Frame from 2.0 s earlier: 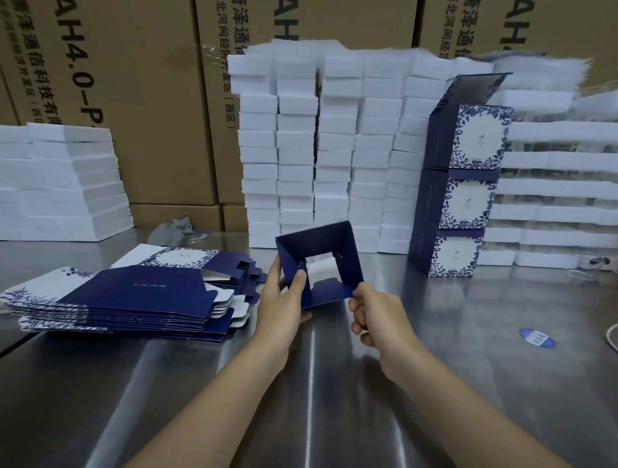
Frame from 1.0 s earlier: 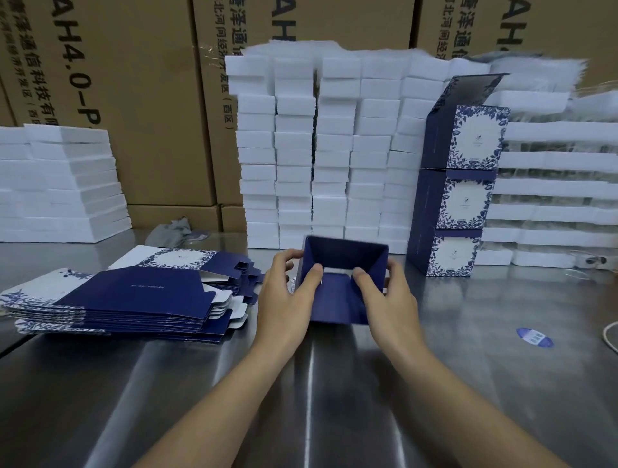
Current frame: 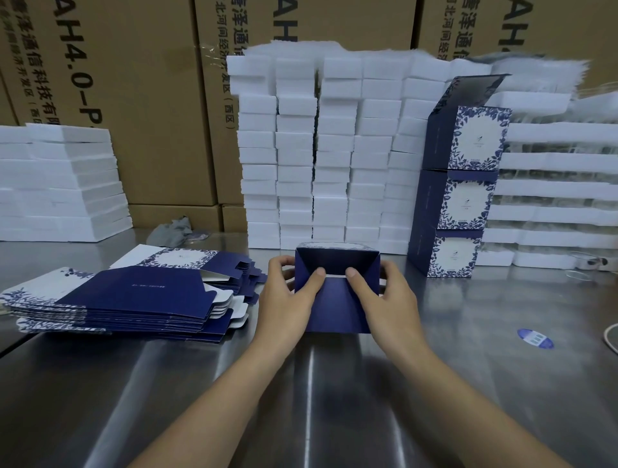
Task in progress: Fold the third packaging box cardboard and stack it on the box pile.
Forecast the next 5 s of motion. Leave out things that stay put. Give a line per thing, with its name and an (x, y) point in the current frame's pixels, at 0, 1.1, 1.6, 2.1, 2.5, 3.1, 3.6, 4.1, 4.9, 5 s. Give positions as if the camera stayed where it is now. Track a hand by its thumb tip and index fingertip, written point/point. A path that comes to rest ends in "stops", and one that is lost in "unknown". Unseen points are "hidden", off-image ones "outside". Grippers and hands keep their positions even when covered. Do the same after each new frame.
navy floral packaging box: (337, 288) (335, 275) (334, 285) (336, 283) (338, 283) (334, 281) (329, 272) (331, 273) (327, 266) (328, 267)
left hand: (321, 266)/(303, 258) (306, 261)/(298, 236) (323, 273)/(299, 230) (324, 288)/(299, 235) (323, 278)/(303, 233) (288, 242)/(292, 223) (312, 249)/(297, 239) (301, 252)/(302, 264) (259, 262)/(272, 278) (263, 261)/(274, 279)
right hand: (354, 267)/(361, 262) (364, 265)/(356, 257) (352, 269)/(369, 234) (339, 288)/(372, 233) (352, 264)/(362, 242) (377, 256)/(364, 254) (360, 297)/(363, 247) (357, 254)/(365, 270) (394, 261)/(402, 258) (392, 255)/(410, 239)

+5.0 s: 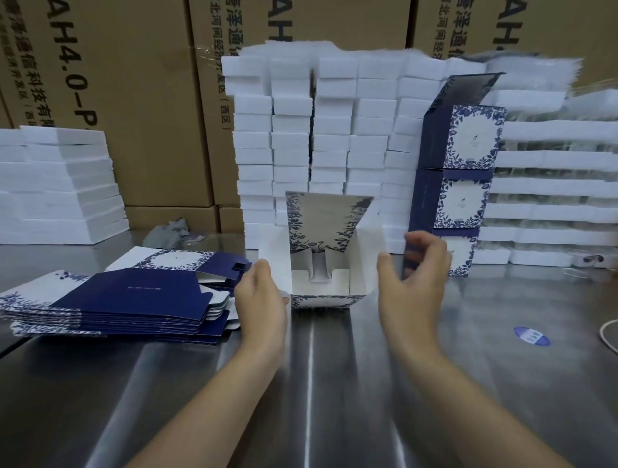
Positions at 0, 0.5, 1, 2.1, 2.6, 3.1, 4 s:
navy floral packaging box: (323, 267) (362, 274) (383, 280) (373, 278) (356, 283) (293, 254) (344, 230)
left hand: (259, 262)/(270, 280) (288, 276)/(305, 270) (305, 279)/(319, 285) (343, 283)/(349, 259) (325, 283)/(315, 252) (286, 268)/(271, 275) (313, 266)/(338, 286)
right hand: (387, 255)/(405, 238) (345, 289)/(327, 277) (353, 287)/(347, 294) (346, 253)/(337, 266) (338, 285)/(336, 284) (300, 300)/(300, 312) (341, 273)/(324, 296)

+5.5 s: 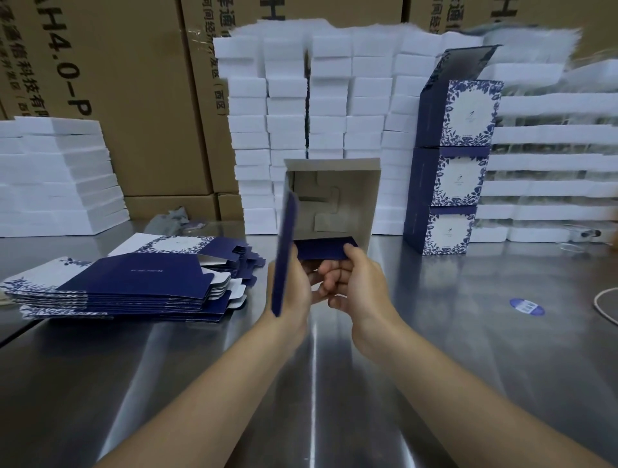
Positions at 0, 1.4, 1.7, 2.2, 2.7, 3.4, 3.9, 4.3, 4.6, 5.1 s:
navy floral packaging box: (330, 212) (324, 244) (330, 237) (341, 231) (336, 220) (328, 218) (308, 223) (322, 239) (333, 215) (329, 267)
left hand: (295, 247)/(328, 253) (314, 263)/(327, 276) (311, 236)/(339, 271) (312, 231)/(309, 217) (321, 255)/(348, 265) (305, 249)/(342, 258) (299, 251)/(326, 268) (281, 222)/(296, 249) (271, 212)/(296, 211) (302, 229)/(300, 238)
right hand: (341, 252)/(318, 276) (367, 214)/(349, 213) (366, 216)/(361, 210) (357, 265)/(370, 272) (347, 248)/(339, 268) (355, 249)/(349, 268) (321, 260)/(322, 283) (347, 269)/(355, 212) (346, 242)/(367, 202) (359, 234)/(360, 257)

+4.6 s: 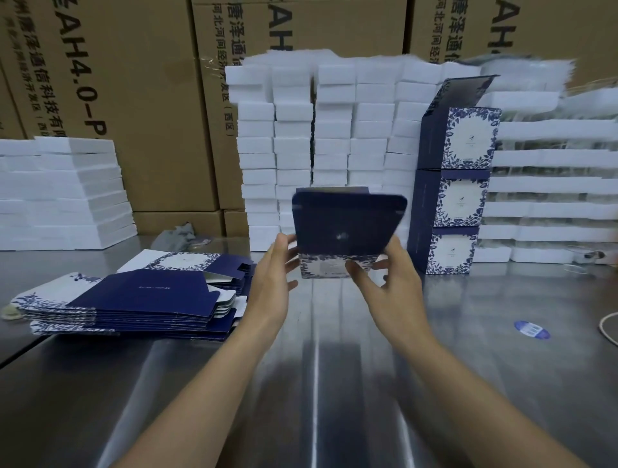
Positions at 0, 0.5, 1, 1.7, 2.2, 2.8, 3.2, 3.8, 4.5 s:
navy floral packaging box: (338, 236) (334, 287) (333, 290) (332, 292) (330, 292) (331, 288) (331, 285) (334, 279) (334, 278)
left hand: (278, 233)/(301, 232) (308, 250)/(306, 258) (307, 259)/(296, 248) (335, 271)/(333, 267) (327, 273)/(328, 264) (308, 270)/(310, 263) (305, 265)/(305, 260) (314, 296)/(319, 256) (329, 284)/(324, 266)
right hand: (350, 263)/(371, 224) (363, 255)/(364, 278) (362, 259)/(370, 241) (345, 270)/(342, 270) (346, 272)/(344, 267) (358, 269)/(352, 266) (357, 268)/(354, 266) (355, 300)/(353, 256) (346, 281)/(349, 265)

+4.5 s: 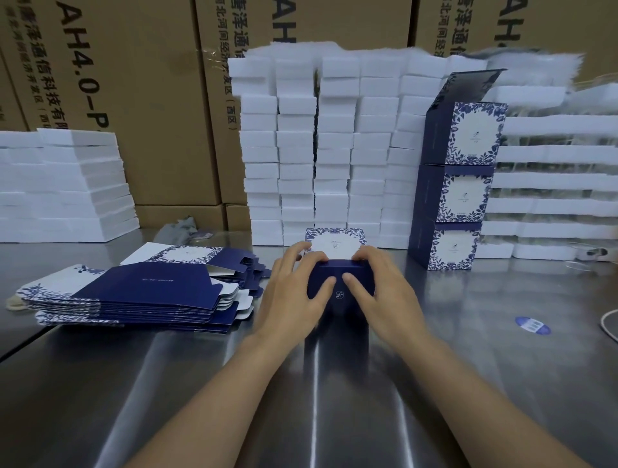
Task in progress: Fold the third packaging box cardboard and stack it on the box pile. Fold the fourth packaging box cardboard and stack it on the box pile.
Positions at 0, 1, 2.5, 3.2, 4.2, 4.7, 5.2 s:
navy floral packaging box: (337, 272) (334, 275) (324, 275) (379, 273) (405, 230) stops
flat navy floral box cardboard: (162, 275) (162, 275) (162, 275) (162, 275) (162, 275) (162, 275) (228, 211)
left hand: (331, 278)/(327, 260) (322, 271)/(325, 273) (299, 249)/(309, 216) (341, 290)/(349, 289) (342, 299)/(350, 297) unknown
right hand: (349, 275)/(351, 259) (352, 277)/(349, 277) (319, 309)/(314, 247) (374, 272)/(403, 248) (324, 224)/(322, 205) (213, 266)/(212, 244) (300, 205)/(291, 202)

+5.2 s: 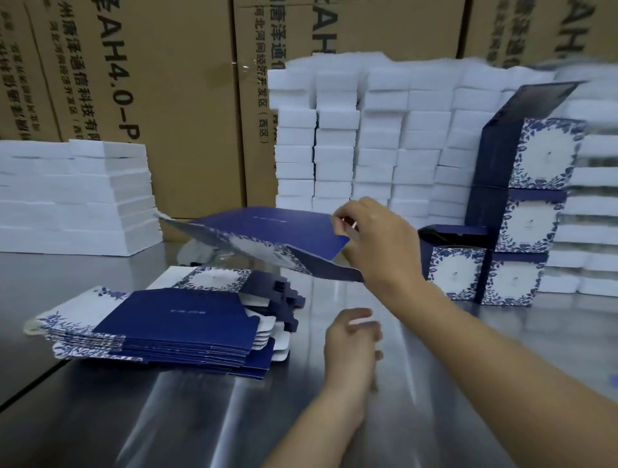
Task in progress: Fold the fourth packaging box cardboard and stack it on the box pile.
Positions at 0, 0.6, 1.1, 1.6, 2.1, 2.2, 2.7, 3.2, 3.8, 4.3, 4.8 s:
flat navy floral box cardboard: (275, 241) (343, 297) (366, 292) (404, 305) (406, 308) (410, 306) (406, 304) (428, 295) (437, 288) (410, 280) (399, 285)
left hand: (369, 333)/(373, 317) (284, 263)/(349, 268) (338, 266)/(313, 272) (372, 281)/(318, 254) (358, 288)/(345, 281) (354, 285)/(349, 283) (379, 280)/(360, 301) (380, 273)/(389, 273) (340, 276)/(351, 286) (325, 274)/(341, 296) (320, 271)/(339, 283)
right hand: (353, 233)/(342, 229) (410, 330)/(406, 290) (487, 274)/(443, 270) (450, 316)/(429, 312) (451, 310)/(441, 309) (453, 306)/(444, 307) (418, 312)/(433, 333) (480, 308)/(434, 290) (479, 289)/(456, 290) (475, 294)/(456, 300) (475, 288)/(445, 293)

